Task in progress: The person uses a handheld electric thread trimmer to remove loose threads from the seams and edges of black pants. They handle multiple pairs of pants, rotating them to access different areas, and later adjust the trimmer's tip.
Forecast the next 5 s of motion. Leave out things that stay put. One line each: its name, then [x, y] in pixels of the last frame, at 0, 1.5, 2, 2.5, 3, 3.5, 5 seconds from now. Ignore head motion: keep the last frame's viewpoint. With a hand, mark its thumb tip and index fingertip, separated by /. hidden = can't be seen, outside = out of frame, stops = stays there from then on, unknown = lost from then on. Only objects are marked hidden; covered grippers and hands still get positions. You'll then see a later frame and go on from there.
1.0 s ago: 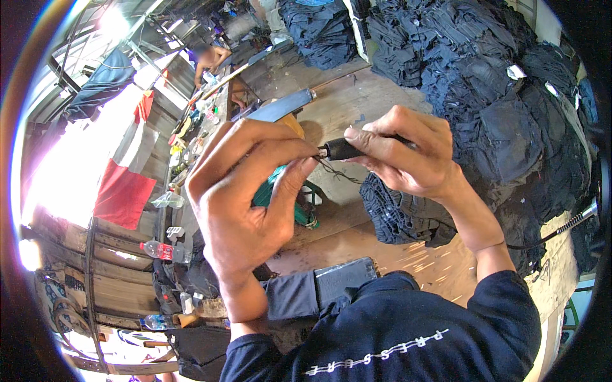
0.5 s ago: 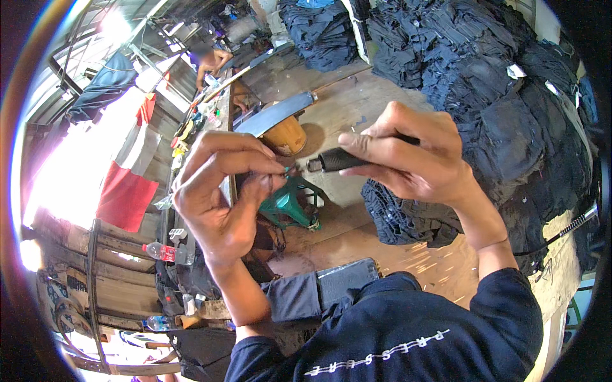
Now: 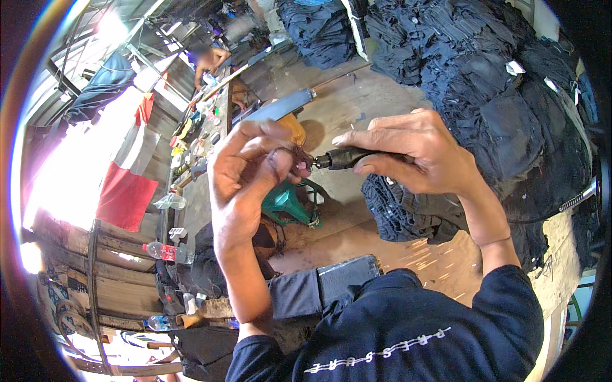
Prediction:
black handheld electric thread trimmer: [348, 158] [347, 155] [363, 115] [352, 117] [349, 120] [365, 108] [386, 97]
loose dark thread: [300, 157] [305, 156] [325, 150] [345, 144] [322, 144] [331, 148] [325, 150]
left hand: [278, 152]/[280, 124] [299, 168]/[269, 134] [294, 221]/[282, 179] [333, 131]/[314, 106] [312, 145]/[307, 140] [341, 235]/[339, 209] [311, 227]/[288, 215]
right hand: [360, 170]/[341, 139] [348, 165]/[346, 144] [363, 125]/[369, 106] [357, 129]/[354, 108] [355, 134]/[352, 111] [358, 122]/[367, 96] [375, 110]/[395, 89]

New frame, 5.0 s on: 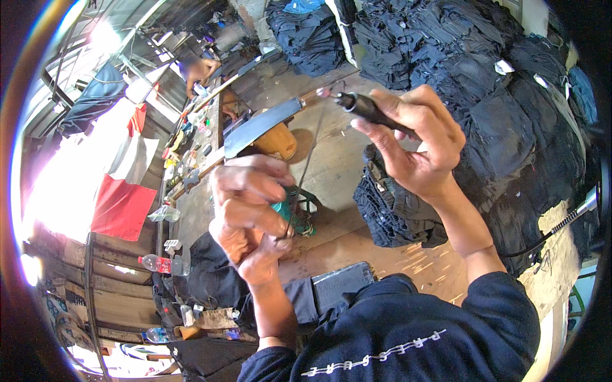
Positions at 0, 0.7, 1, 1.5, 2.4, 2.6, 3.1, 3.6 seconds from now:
black handheld electric thread trimmer: [367, 109] [349, 127] [352, 130] [404, 108] [397, 145] [400, 156] [382, 181] [364, 190]
loose dark thread: [307, 166] [330, 193] [341, 206] hidden hidden hidden hidden hidden
left hand: [296, 241]/[274, 230] [271, 185]/[258, 159] [328, 208]/[321, 194] [305, 217]/[290, 173] [381, 134]/[367, 103] [383, 147]/[370, 125] [368, 174]/[345, 155] [347, 169]/[324, 153]
right hand: [358, 122]/[376, 101] [344, 132]/[348, 109] [351, 135]/[349, 117] [397, 109]/[399, 98] [406, 152]/[376, 138] [406, 165]/[375, 144] [390, 185]/[352, 160] [380, 183]/[335, 186]

